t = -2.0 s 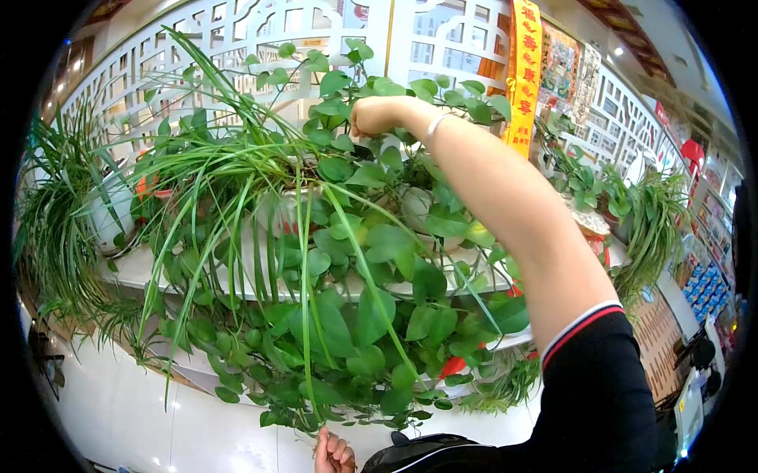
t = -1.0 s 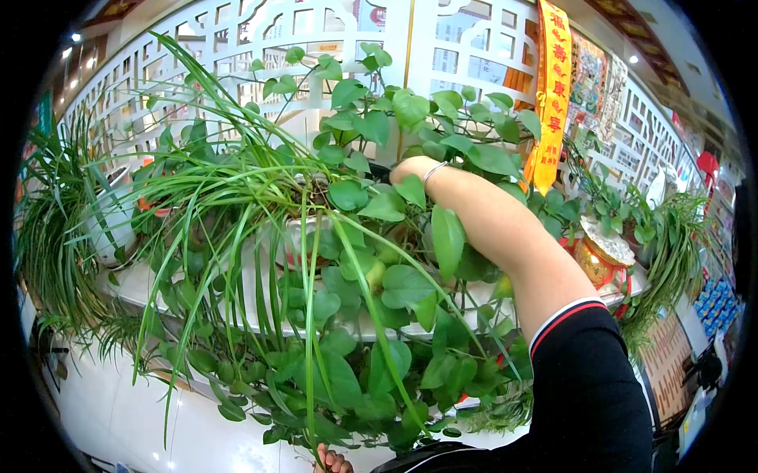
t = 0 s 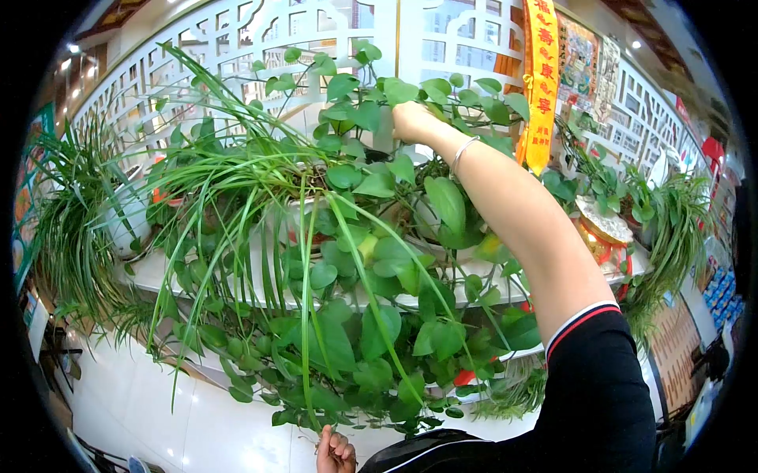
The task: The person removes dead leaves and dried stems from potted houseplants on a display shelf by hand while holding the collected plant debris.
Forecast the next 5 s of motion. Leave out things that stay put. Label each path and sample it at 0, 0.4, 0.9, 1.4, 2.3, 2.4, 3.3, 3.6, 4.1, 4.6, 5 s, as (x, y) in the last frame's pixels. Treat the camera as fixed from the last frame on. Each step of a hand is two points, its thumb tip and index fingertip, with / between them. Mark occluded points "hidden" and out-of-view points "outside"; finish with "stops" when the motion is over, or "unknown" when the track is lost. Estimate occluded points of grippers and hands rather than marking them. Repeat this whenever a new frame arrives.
bunch of dried leaves and stems: (326, 440) (326, 450) (325, 442) (336, 446) outside outside (260, 466) (228, 433) (239, 423) (285, 443) (262, 427)
left hand: (325, 433)/(329, 436) (325, 442)/(329, 445) (323, 436)/(329, 437) (335, 435)/(341, 430) outside outside (263, 458)/(270, 463) (230, 426)/(235, 431) (237, 415)/(244, 419) (270, 418)/(290, 426) (256, 415)/(263, 429)
right hand: (401, 135)/(404, 129) (406, 163)/(413, 161) (391, 142)/(393, 140) (477, 325)/(466, 316) outside outside (256, 256)/(255, 248) (259, 220)/(270, 214) (257, 236)/(270, 235) (287, 441)/(284, 429) (223, 355)/(212, 341)

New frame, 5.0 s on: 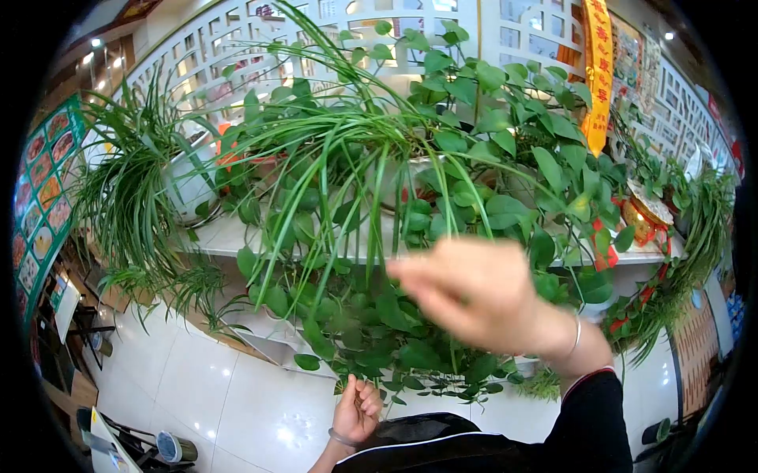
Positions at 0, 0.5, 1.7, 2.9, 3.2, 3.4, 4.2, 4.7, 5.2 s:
bunch of dried leaves and stems: (354, 389) (325, 392) (340, 395) (344, 400) (344, 397) (357, 399) (375, 395) (359, 394) (349, 391)
left hand: (348, 378)/(357, 391) (318, 381)/(327, 391) (332, 382)/(347, 393) (348, 393)/(354, 398) (344, 389)/(350, 392) (353, 380)/(364, 380) (369, 372)/(384, 382) (355, 383)/(367, 375) (345, 380)/(356, 375)
right hand: (416, 284)/(411, 269) (319, 134)/(306, 135) (337, 364)/(329, 353) (436, 140)/(432, 138) (457, 136)/(458, 131) (461, 133)/(462, 130) (393, 403)/(387, 390) (455, 176)/(449, 171) (425, 162)/(426, 153)

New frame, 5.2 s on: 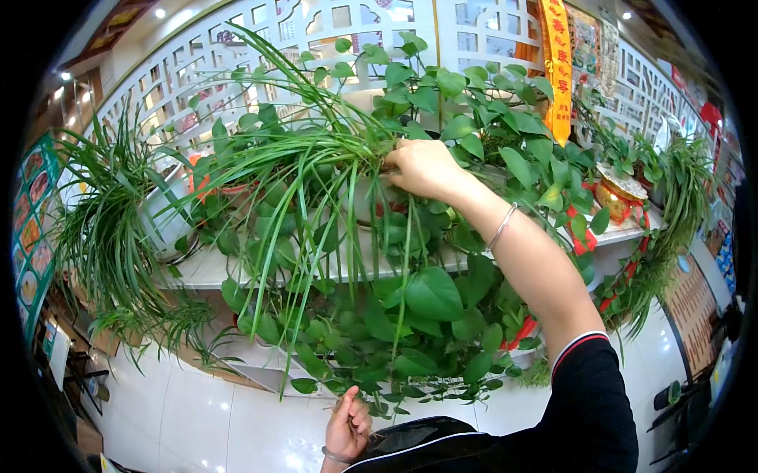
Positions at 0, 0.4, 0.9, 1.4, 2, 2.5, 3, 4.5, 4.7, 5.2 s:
bunch of dried leaves and stems: (352, 408) (356, 411) (349, 400) (319, 402) (276, 422) (237, 428) (212, 424) (169, 398) stops
left hand: (345, 398)/(356, 391) (348, 394)/(357, 388) (360, 395)/(372, 397) (319, 392)/(339, 389) (264, 406)/(274, 411) (240, 420)/(247, 419) (213, 419)/(216, 416) (168, 394)/(172, 392) stops
right hand: (396, 175)/(395, 166) (399, 166)/(401, 164) (367, 395)/(366, 390) (347, 417)/(332, 401) (285, 426)/(269, 414) (233, 414)/(221, 407) (165, 335)/(155, 317) (141, 262)/(140, 264) (141, 261)/(140, 257) (138, 259)/(139, 257)

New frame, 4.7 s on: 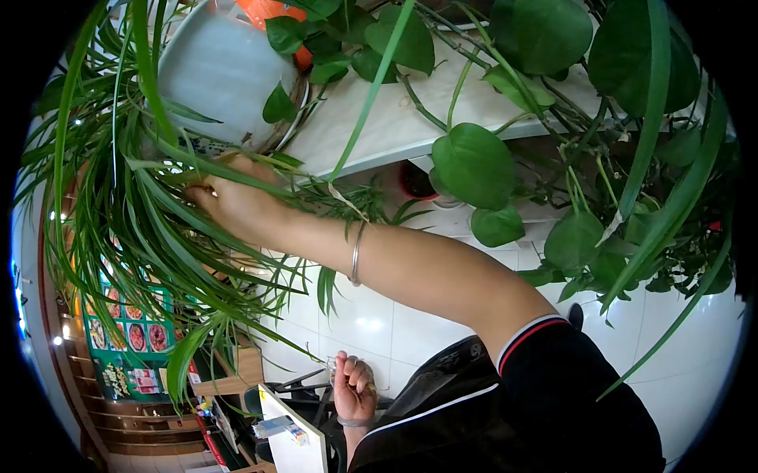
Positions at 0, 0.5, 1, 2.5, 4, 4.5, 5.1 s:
bunch of dried leaves and stems: (338, 368) (342, 368) (340, 370) (377, 361) (325, 367) (344, 356) (360, 364)
left hand: (335, 360)/(342, 357) (339, 360)/(346, 359) (338, 362)/(346, 359) (385, 359)/(402, 353) (317, 357)/(331, 376) (321, 339)/(334, 358) (357, 352)/(371, 366)
right hand: (200, 196)/(198, 188) (185, 200)/(195, 190) (190, 189)/(193, 196) (374, 359)/(342, 342) (251, 209)/(247, 204) (264, 220)/(258, 207) (386, 325)/(387, 316)

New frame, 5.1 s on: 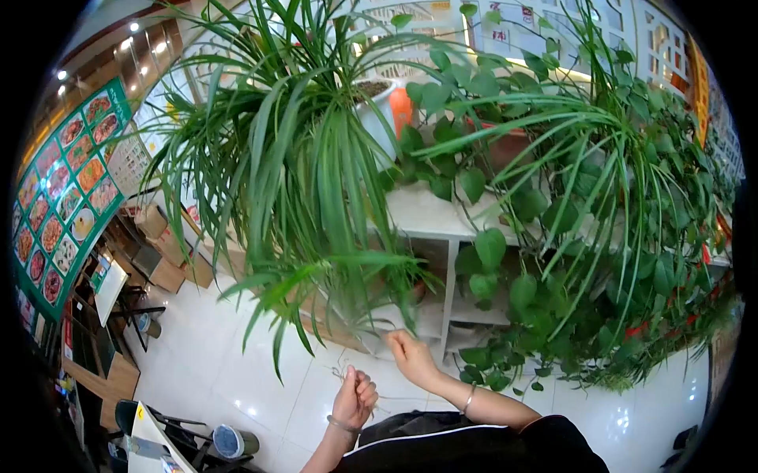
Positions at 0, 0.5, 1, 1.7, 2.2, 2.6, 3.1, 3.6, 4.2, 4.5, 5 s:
bunch of dried leaves and stems: (347, 378) (383, 430) (346, 438) (240, 411) (233, 391) (234, 394) (221, 381) (259, 255) (258, 245) (260, 256) (256, 250)
left hand: (348, 367)/(358, 381) (389, 419)/(399, 418) (348, 429)/(360, 430) (237, 403)/(242, 406) (233, 382)/(237, 386) (235, 386)/(238, 390) (225, 372)/(232, 375) (263, 254)/(270, 245) (263, 249)/(266, 241) (259, 250)/(257, 244) (256, 244)/(256, 240)
right hand: (390, 342)/(389, 338) (408, 453)/(410, 447) (407, 465)/(407, 461) (304, 284)/(314, 274) (304, 300)/(307, 294) (281, 285)/(286, 279) (289, 307)/(287, 299) (292, 312)/(292, 313) (283, 311)/(285, 309) (276, 311)/(277, 308) (279, 313)/(283, 310)

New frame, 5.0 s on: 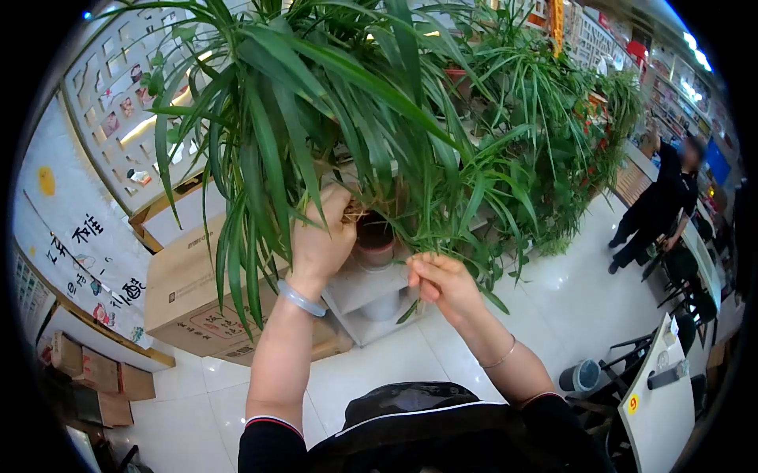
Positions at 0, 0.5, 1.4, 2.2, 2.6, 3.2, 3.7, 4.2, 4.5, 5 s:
bunch of dried leaves and stems: (352, 212) (335, 197) (362, 246) (363, 250) (361, 250) (368, 235) (324, 308) (336, 279) (336, 275) (347, 282)
left hand: (347, 206)/(348, 199) (338, 194)/(326, 180) (385, 242)/(378, 244) (354, 260)/(362, 244) (348, 253)/(357, 237) (360, 231)/(354, 226) (311, 281)/(319, 287) (360, 275)/(360, 278) (360, 272)/(363, 278) (358, 284)/(349, 279)
right hand: (418, 263)/(410, 264) (435, 267)/(423, 268) (396, 280)/(383, 281) (393, 283)/(381, 285) (398, 284)/(385, 282) (399, 291)/(387, 286) (401, 288)/(385, 278) (373, 303)/(365, 285) (379, 288)/(374, 275) (366, 281)/(361, 272)

